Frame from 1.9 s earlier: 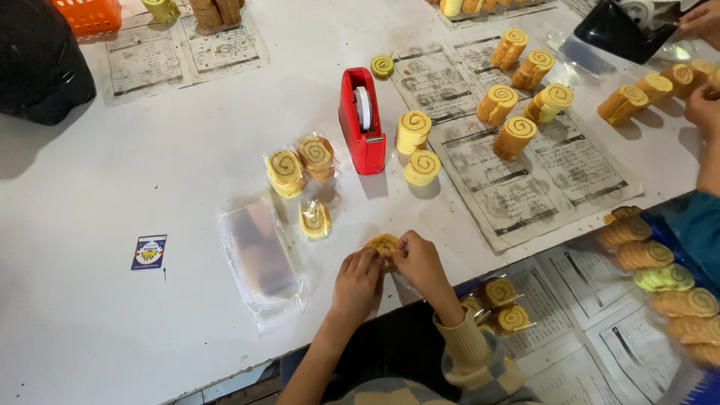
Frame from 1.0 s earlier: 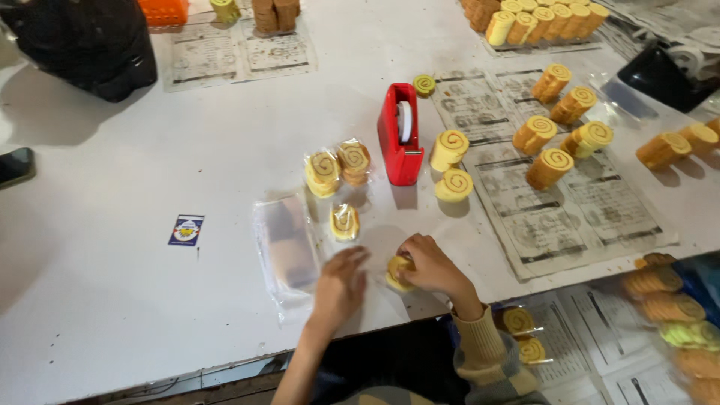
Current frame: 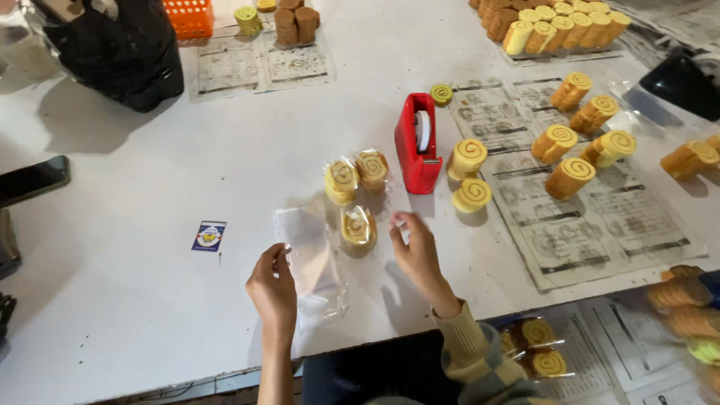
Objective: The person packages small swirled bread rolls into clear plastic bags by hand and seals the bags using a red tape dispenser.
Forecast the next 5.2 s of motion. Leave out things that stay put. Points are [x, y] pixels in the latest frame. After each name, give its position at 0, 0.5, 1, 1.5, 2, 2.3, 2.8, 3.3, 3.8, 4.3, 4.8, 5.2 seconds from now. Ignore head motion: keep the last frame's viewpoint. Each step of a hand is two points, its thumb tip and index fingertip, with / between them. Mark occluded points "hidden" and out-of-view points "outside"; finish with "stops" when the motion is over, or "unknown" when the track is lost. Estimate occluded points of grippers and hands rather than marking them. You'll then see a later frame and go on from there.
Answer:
clear plastic wrapper: [306, 242] [409, 252] [414, 253] [405, 258] [432, 249] [456, 247] [459, 235] [469, 236] [470, 241] [466, 233] [454, 240] [465, 246]
left hand: [281, 252]/[283, 247] [385, 262]/[380, 250] [302, 262]/[284, 252] [375, 260]/[377, 257] [415, 262]/[397, 249] [431, 290]/[442, 280] [430, 275]/[415, 280] [443, 272]/[431, 274] [455, 285]/[434, 265] [426, 268]/[432, 260] [419, 275]/[433, 261] [419, 272]/[425, 250]
right hand: [391, 229]/[393, 218] [414, 251]/[415, 249] [422, 255]/[420, 252] [400, 274]/[398, 268] [432, 255]/[431, 258] [452, 237]/[448, 260] [449, 273]/[442, 246] [445, 268]/[438, 255] [445, 267]/[443, 266] [441, 271]/[438, 263] [437, 276]/[433, 271] [454, 269]/[447, 262]

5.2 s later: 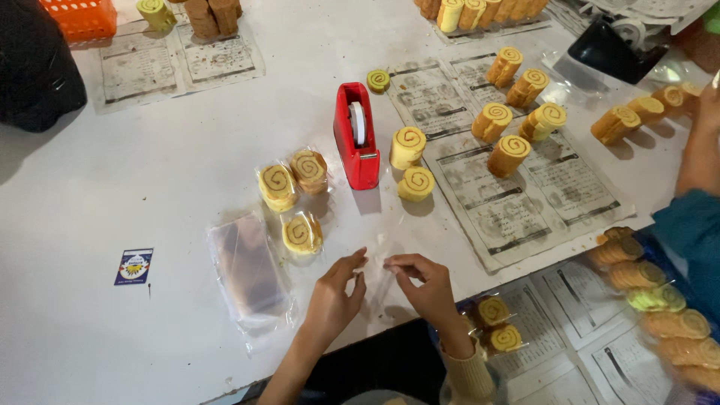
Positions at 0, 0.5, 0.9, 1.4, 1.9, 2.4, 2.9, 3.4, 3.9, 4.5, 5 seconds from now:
yellow swirl roll slice: [417, 181] [417, 181] [417, 181] [417, 181] [417, 181] [417, 181] [414, 181] [378, 247] [375, 278] [378, 269] [378, 271]
left hand: [361, 276]/[364, 252] [374, 273]/[371, 277] [348, 273]/[361, 263] [364, 261]/[371, 259] [348, 248]/[359, 251] [358, 274]/[345, 248] [376, 341]/[382, 301] [371, 322]/[374, 317] [366, 293]/[364, 287] [364, 273]/[363, 261] [354, 249]/[359, 241]
right hand: [395, 268]/[388, 262] [385, 266]/[388, 249] [385, 272]/[380, 269] [380, 268]/[380, 257] [386, 268]/[386, 253] [428, 236]/[430, 220] [407, 199]/[417, 162] [382, 270]/[365, 238] [392, 265]/[389, 244] [373, 304]/[373, 277] [372, 305]/[373, 278]

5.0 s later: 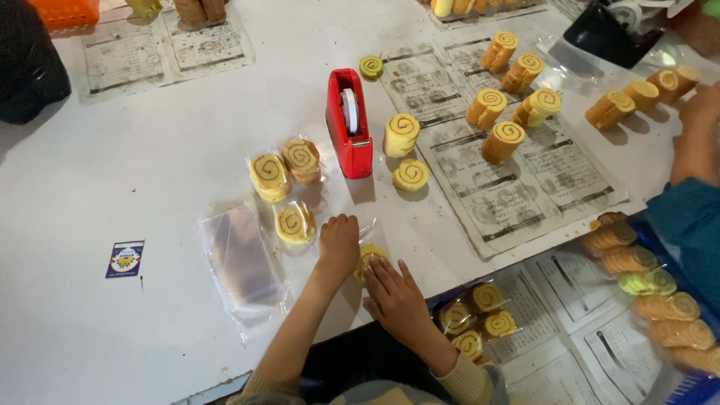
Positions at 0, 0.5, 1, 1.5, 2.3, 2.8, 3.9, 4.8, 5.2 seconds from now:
yellow swirl roll slice: [370, 262] [370, 262] [374, 268] [368, 252] [365, 253] [363, 250] [365, 249] [292, 217] [294, 218]
clear plastic wrapper: [369, 250] [370, 259] [376, 265] [367, 251] [364, 252] [361, 249] [364, 247] [290, 214] [293, 217]
left hand: [346, 241]/[351, 232] [361, 274]/[364, 272] [361, 283]/[368, 272] [353, 269]/[362, 254] [355, 271]/[358, 255] [354, 268]/[359, 253] [358, 267]/[359, 254] [208, 285]/[211, 284] [217, 279]/[216, 282]
right hand: [364, 296]/[365, 269] [367, 295]/[373, 264] [375, 294]/[380, 266] [368, 130]/[380, 149] [358, 151]/[360, 158] [363, 231]/[360, 229] [371, 264]/[376, 237] [289, 217]/[300, 190] [266, 261]/[272, 241]

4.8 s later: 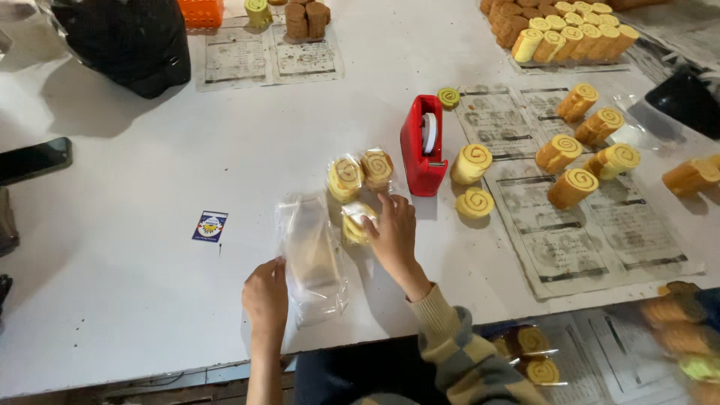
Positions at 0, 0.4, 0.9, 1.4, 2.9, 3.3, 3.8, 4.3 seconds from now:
yellow swirl roll slice: [475, 202] [475, 202] [475, 202] [475, 202] [421, 287] stops
clear plastic wrapper: [309, 245] [317, 244] [331, 248] [398, 261] [427, 274] stops
left hand: [280, 263]/[280, 264] [297, 258]/[295, 261] [290, 249]/[284, 258] [363, 264]/[364, 252] [428, 329]/[427, 325] [426, 293]/[424, 289] [417, 279]/[419, 272] [403, 256]/[409, 252]
right hand: [365, 217]/[379, 195] [339, 251]/[344, 236] [376, 232]/[376, 229] [422, 253]/[421, 257] [422, 304]/[417, 266] [472, 292]/[471, 278] [420, 314]/[431, 286] [415, 316]/[427, 285]

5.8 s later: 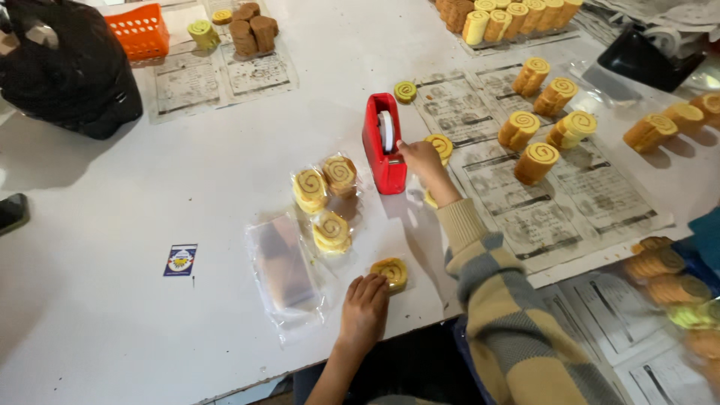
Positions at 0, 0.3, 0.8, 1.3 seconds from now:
right hand: [398, 140]/[399, 159] [392, 148]/[396, 151] [395, 171]/[398, 181] [391, 217]/[391, 222]

